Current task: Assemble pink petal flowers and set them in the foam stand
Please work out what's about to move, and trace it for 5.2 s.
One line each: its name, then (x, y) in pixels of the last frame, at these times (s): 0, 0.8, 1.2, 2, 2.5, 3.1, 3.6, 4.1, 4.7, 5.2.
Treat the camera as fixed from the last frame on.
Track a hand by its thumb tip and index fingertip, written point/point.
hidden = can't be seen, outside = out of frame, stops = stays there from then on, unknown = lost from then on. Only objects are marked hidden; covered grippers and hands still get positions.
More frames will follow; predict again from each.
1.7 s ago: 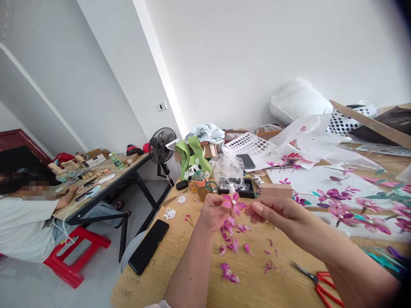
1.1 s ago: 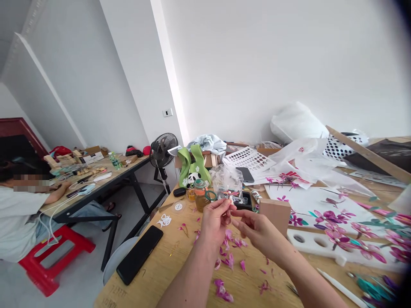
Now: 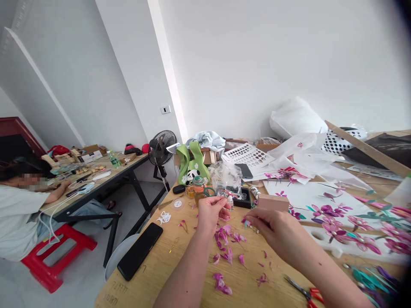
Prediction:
pink petal flower with wire stem: (229, 201) (282, 242) (277, 229) (232, 205) (272, 243) (235, 200) (248, 209) (265, 222) (243, 207) (238, 201)
left hand: (229, 198)/(229, 202) (277, 243)/(277, 242) (270, 233)/(272, 231) (233, 209)/(239, 211) (256, 235)/(265, 237) (232, 204)/(235, 203) unknown
right hand: (250, 215)/(249, 226) (271, 204)/(277, 219) (269, 204)/(274, 217) (247, 230)/(256, 244) (265, 210)/(281, 225) (243, 223)/(248, 236) (253, 218)/(259, 231) unknown

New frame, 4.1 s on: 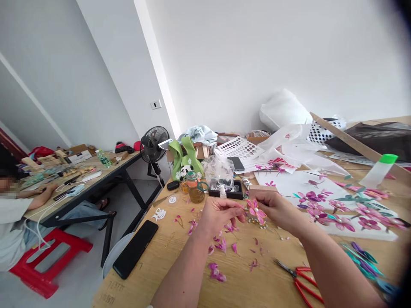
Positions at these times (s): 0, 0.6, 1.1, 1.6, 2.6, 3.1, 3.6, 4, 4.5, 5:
pink petal flower with wire stem: (255, 211) (235, 199) (230, 194) (231, 194) (235, 194) (264, 233) (252, 202) (234, 191) (266, 235) (230, 187)
left hand: (245, 209)/(246, 212) (231, 200)/(232, 198) (225, 196)/(224, 197) unknown

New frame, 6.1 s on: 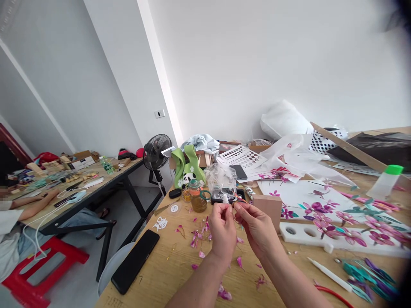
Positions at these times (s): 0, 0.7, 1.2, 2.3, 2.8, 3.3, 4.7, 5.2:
pink petal flower with wire stem: (238, 201) (242, 204) (241, 206) (236, 197) (226, 198) (236, 219) (226, 194) (236, 200)
left hand: (229, 207)/(231, 210) (235, 215)/(238, 217) (234, 215)/(238, 218) (234, 204)/(234, 209) (226, 200)/(224, 204) (232, 221)/(240, 227) (225, 199)/(223, 204) (230, 206)/(230, 208)
right hand: (236, 205)/(235, 206) (240, 205)/(239, 205) (240, 206)/(239, 206) (239, 204)/(237, 201) (230, 211)/(231, 223) (250, 221)/(244, 226) (234, 211)/(234, 211) (232, 207)/(232, 207)

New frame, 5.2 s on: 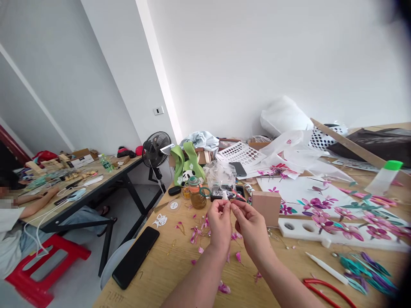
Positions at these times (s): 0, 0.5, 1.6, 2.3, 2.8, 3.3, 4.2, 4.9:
pink petal flower with wire stem: (236, 197) (243, 193) (231, 202) (241, 203) (240, 206) stops
left hand: (229, 202)/(229, 205) (235, 204)/(232, 201) (236, 205)/(232, 209) (239, 213)/(233, 198) (237, 222)/(230, 194) (234, 220)/(229, 198) (242, 229)/(226, 190) (245, 234)/(228, 189)
right hand: (232, 203)/(231, 203) (240, 200)/(238, 201) (232, 210)/(232, 216) (240, 210)/(241, 217) (240, 212)/(238, 220) stops

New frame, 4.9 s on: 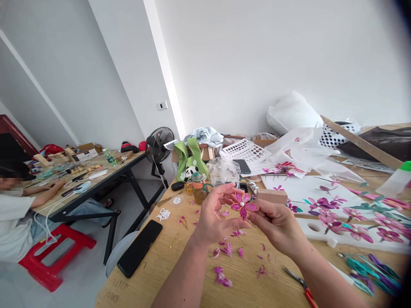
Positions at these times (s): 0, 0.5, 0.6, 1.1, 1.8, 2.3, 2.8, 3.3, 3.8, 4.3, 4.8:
pink petal flower with wire stem: (243, 204) (243, 205) (243, 205) (243, 204) (244, 203) (236, 200) (236, 196) stops
left hand: (252, 230)/(234, 186) (242, 218)/(233, 189) (241, 216)/(231, 189) (247, 231)/(232, 188) (243, 230)/(228, 180) (242, 207)/(239, 206) (243, 202)/(239, 203) (245, 203)/(240, 205) (243, 200)/(239, 201) (244, 200)/(240, 201) (242, 204)/(239, 203)
right hand: (244, 211)/(244, 220) (245, 212)/(242, 219) (244, 212)/(244, 221) (245, 213)/(246, 221) (244, 212)/(248, 221) (239, 209)/(244, 219) (241, 206)/(239, 214) (243, 209)/(245, 217) (239, 207)/(241, 211) stops

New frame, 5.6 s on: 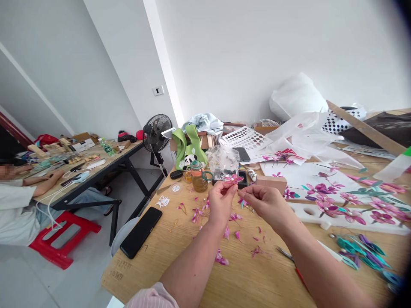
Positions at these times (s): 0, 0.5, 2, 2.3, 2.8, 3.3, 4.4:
pink petal flower with wire stem: (234, 181) (225, 178) (224, 177) (225, 176) (224, 177) (226, 177) (233, 185)
left hand: (238, 184)/(236, 186) (233, 182)/(230, 184) (230, 182)/(227, 184) (231, 182)/(228, 185) (230, 180)/(227, 185) (231, 182)/(227, 188) (237, 190)/(236, 192)
right hand: (237, 192)/(243, 202) (233, 191)/(235, 200) (235, 192)/(235, 202) (237, 193)/(238, 202) (235, 194)/(235, 203) (238, 193)/(241, 204) (242, 189)/(240, 194)

